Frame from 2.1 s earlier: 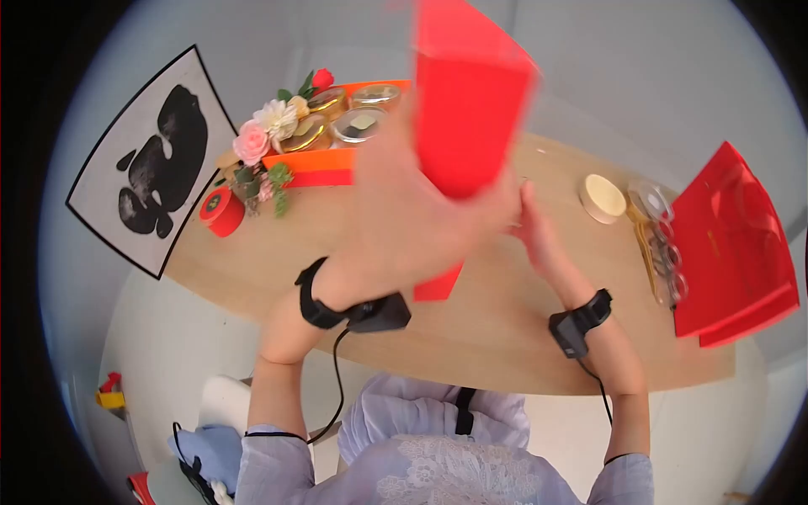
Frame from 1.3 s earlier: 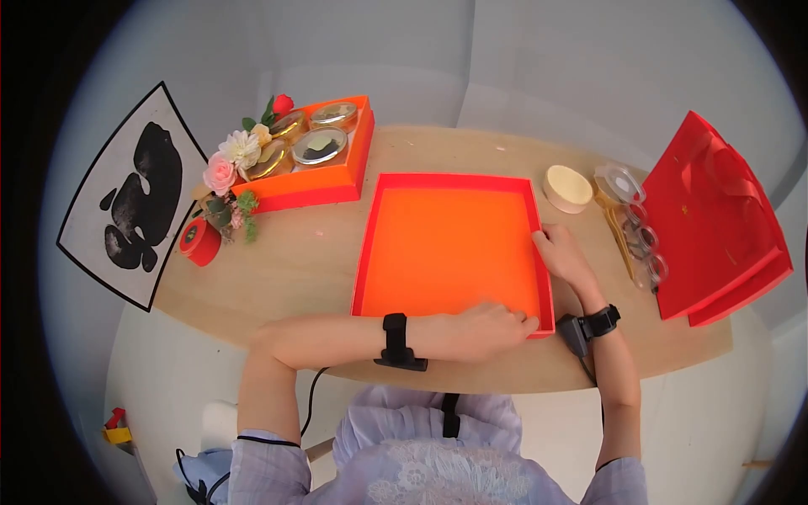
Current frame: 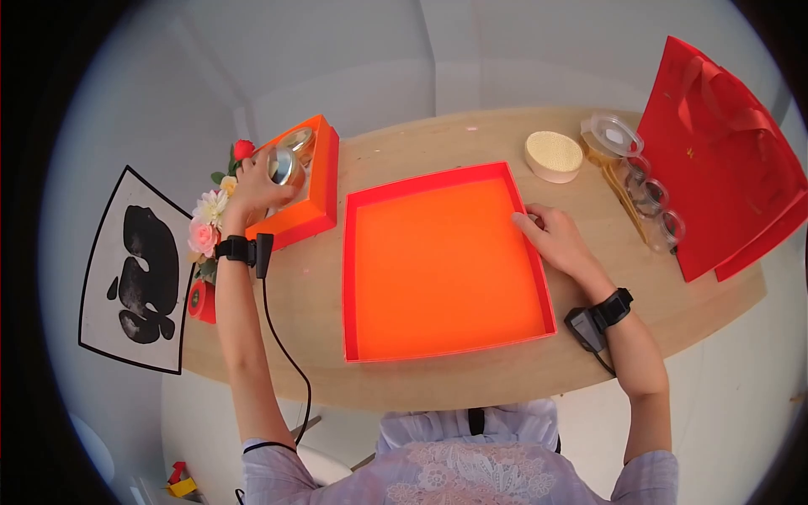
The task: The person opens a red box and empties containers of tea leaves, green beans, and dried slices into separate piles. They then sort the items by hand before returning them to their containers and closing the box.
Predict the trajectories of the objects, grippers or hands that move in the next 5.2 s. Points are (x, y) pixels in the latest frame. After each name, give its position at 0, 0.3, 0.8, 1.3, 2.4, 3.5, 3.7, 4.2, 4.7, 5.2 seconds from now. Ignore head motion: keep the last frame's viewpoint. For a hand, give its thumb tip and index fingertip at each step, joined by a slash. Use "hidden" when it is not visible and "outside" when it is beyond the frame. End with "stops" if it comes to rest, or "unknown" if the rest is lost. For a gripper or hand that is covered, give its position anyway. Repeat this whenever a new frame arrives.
round gold tin with pale yellow liner: (288, 172) (334, 201) (418, 267) (393, 253) (366, 229) (346, 216) (347, 214) (346, 216) (358, 200) (328, 255)
clear gold-rimmed tin lid: (280, 167) (315, 192) (405, 254) (301, 229) (282, 227) (282, 224) (279, 224) (280, 222) (283, 221) (242, 220)
black tea leaves: hidden (313, 190) (429, 243) (414, 239) (362, 228) (380, 230) stops
left hand: (291, 192)/(270, 145) (322, 235)/(321, 138) (407, 307)/(430, 186) (332, 267)/(315, 177) (306, 245)/(289, 187) (302, 240)/(284, 186) (302, 242)/(285, 188) (300, 240)/(284, 188) (303, 240)/(286, 189) (256, 238)/(240, 186)
right hand: (516, 217)/(520, 211) (532, 166)/(510, 184) (483, 184)/(399, 196) (449, 194)/(391, 220) (349, 195)/(365, 195) (378, 216)/(358, 198) (394, 210)/(351, 186) (398, 199)/(339, 187) (402, 187)/(362, 158) (336, 219)/(346, 197)

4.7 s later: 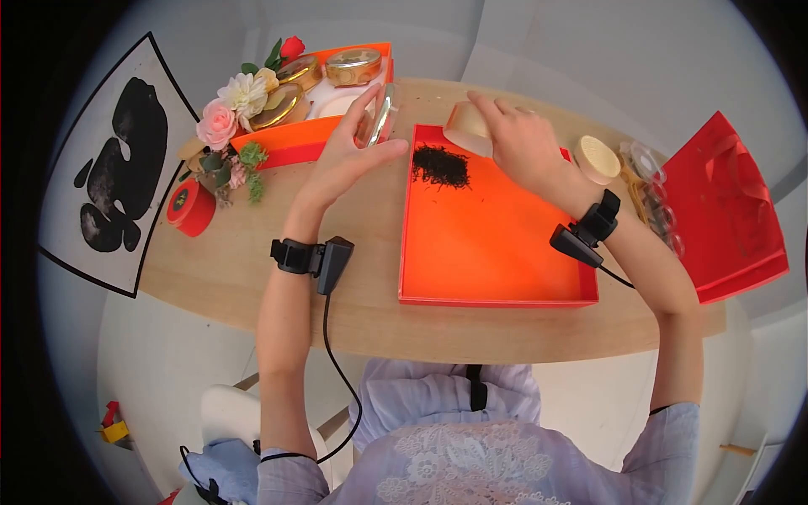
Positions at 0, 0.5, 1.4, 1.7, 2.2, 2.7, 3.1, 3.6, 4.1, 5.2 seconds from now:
round gold tin with pale yellow liner: (470, 129) (409, 173) (337, 193) stops
clear gold-rimmed tin lid: (376, 119) (333, 95) (339, 104) (393, 125) (531, 155) (606, 153) stops
round gold tin with cream liner: (353, 69) (353, 69) (353, 69) (353, 69) (353, 69) (353, 69) (353, 69) (361, 61) (342, 65) (583, 191)
clear gold-rimmed tin lid: (353, 61) (353, 61) (353, 61) (353, 61) (353, 61) (353, 61) (353, 61) (361, 56) (341, 59) (591, 180)
left hand: (408, 145)/(382, 88) (367, 117)/(340, 60) (298, 85)/(352, 69) (358, 110)/(388, 92) (445, 148)/(457, 157) (421, 146)/(430, 153) (402, 133)/(411, 137) (375, 77)/(346, 36) (367, 63)/(336, 40) (579, 223)/(621, 135)
right hand: (499, 135)/(476, 93) (425, 140)/(429, 125) (346, 146)/(351, 150) (455, 86)/(432, 115) (569, 160)/(562, 143) (622, 160)/(619, 163) (626, 163)/(627, 168) (635, 168)/(633, 169) (633, 167)/(630, 167) (611, 241)/(584, 153)

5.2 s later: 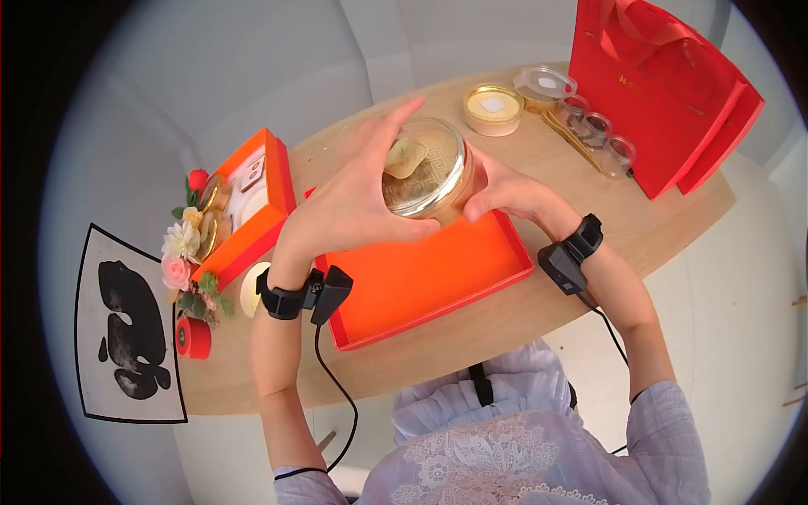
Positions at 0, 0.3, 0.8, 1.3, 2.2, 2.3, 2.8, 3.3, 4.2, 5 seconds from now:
round gold tin with cream liner: (432, 177) (416, 190) (270, 193) (250, 184) (258, 192) (270, 192) (337, 214) (360, 203) (424, 164) (426, 147)
clear gold-rimmed tin lid: (420, 167) (406, 182) (257, 193) (237, 183) (245, 190) (256, 189) (311, 209) (342, 197) (273, 182) (268, 182)
black tea leaves: hidden hidden (332, 218) (334, 217) (333, 216) (348, 211) stops
green beans: (410, 189) (393, 209) (253, 218) (230, 208) (236, 218) (243, 218) (293, 247) (333, 227) (413, 157) hidden
left hand: (422, 220)/(419, 101) (403, 243)/(405, 114) (285, 223)/(237, 151) (265, 211)/(218, 145) (270, 223)/(226, 147) (278, 226)/(237, 142) (332, 272)/(296, 130) (359, 254)/(327, 132) (302, 229)/(264, 127) (296, 222)/(262, 130)
right hand: (463, 219)/(424, 134) (449, 236)/(416, 143) (357, 267)/(337, 212) (341, 263)/(335, 205) (332, 221)/(329, 170) (321, 169)/(335, 153) (365, 124)/(296, 168) (384, 151)/(351, 177) (436, 142)/(437, 138) (450, 156)/(429, 151)

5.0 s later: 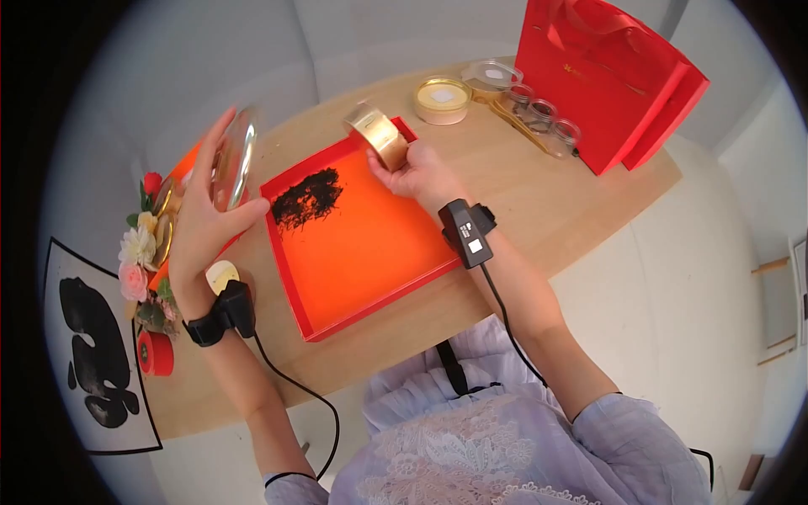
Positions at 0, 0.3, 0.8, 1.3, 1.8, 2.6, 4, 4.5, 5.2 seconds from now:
round gold tin with cream liner: (379, 136) (390, 127) (389, 124) (385, 124) (389, 134) (351, 153) (234, 266) stops
clear gold-rimmed tin lid: (235, 160) (237, 162) (239, 164) (241, 165) (241, 168) (236, 169) (61, 329) (72, 270) (464, 87)
right hand: (402, 144)/(382, 140) (401, 142)/(385, 130) (399, 137)/(380, 130) (403, 135)/(381, 130) (394, 155)/(376, 138) (379, 158)/(376, 147) (234, 243)/(247, 246) (205, 230)/(223, 222) (491, 94)/(488, 92)

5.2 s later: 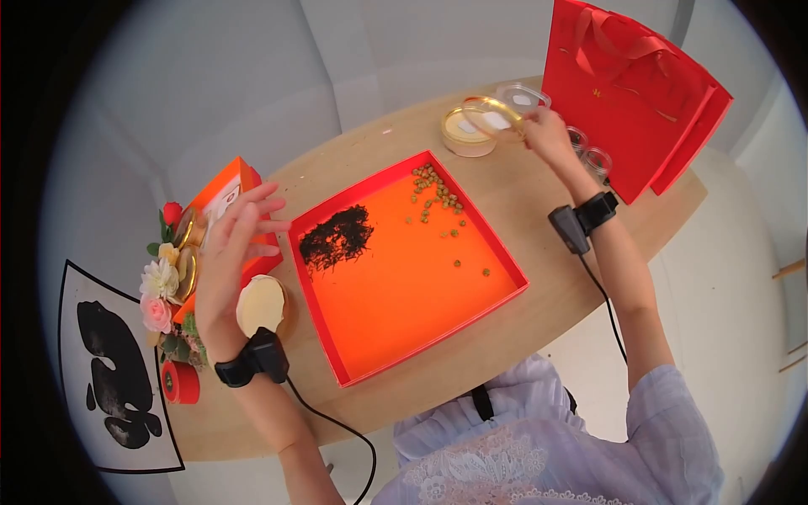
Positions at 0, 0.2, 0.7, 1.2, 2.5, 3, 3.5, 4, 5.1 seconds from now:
clear gold-rimmed tin lid: (494, 117) (494, 109) (471, 120) stops
round gold tin with embossed base: (188, 273) (188, 273) (188, 273) (188, 273) (186, 258) (196, 235) (278, 325) (272, 332) (272, 338)
clear gold-rimmed tin lid: (183, 271) (183, 271) (183, 271) (183, 271) (175, 255) (182, 230) (257, 329) (253, 336) (254, 342)
left hand: (248, 198)/(273, 186) (226, 203)/(253, 190) (143, 221)/(163, 206) (149, 251)/(153, 258) (192, 262)/(175, 231) (198, 262)/(178, 191) (289, 372)/(245, 271) (280, 373)/(238, 280) (286, 378)/(240, 286)
right hand: (522, 124)/(518, 121) (523, 109)/(525, 109) (499, 113)/(507, 113) (516, 107)/(516, 109) (511, 111)/(510, 116) (484, 102)/(475, 108) (484, 278)/(472, 283) (464, 269)/(460, 270) (455, 227)/(447, 220)

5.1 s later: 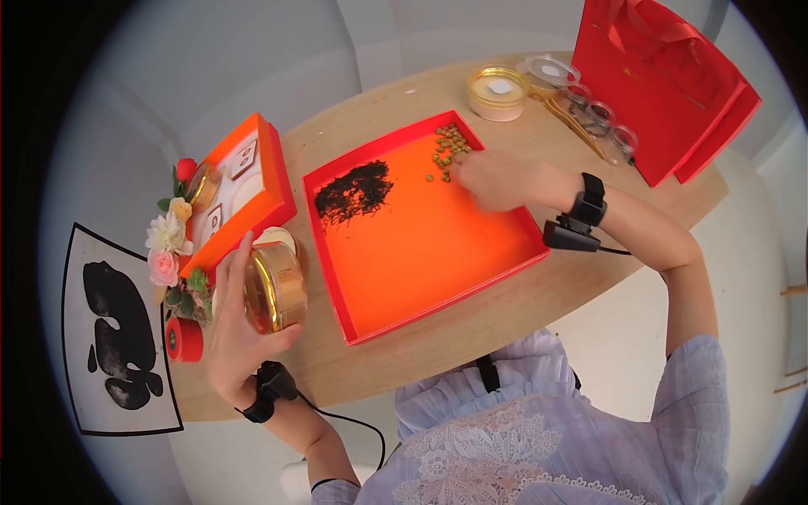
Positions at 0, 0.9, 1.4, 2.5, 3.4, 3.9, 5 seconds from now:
round gold tin with embossed base: (279, 288) (336, 292) (343, 247) (318, 278) (346, 261) (340, 269) (349, 224)
clear gold-rimmed tin lid: (260, 292) (309, 294) (330, 242) (236, 240) (206, 251) stops
green beans: (449, 149) (430, 155) stops
brown dried slices: hidden (312, 313) (327, 268) (299, 281) (357, 296) (362, 305) (362, 305)
left hand: (292, 332)/(250, 233) (344, 339)/(309, 231) (372, 280)/(321, 191) (264, 273)/(240, 192) (202, 258)/(200, 210) (202, 258)/(199, 211) (169, 262)/(201, 214)
right hand: (477, 187)/(469, 180) (318, 297)/(324, 255) (339, 303)/(335, 249) (332, 254)/(336, 253) (391, 272)/(353, 239) (383, 257)/(339, 244) (367, 196)/(368, 198)

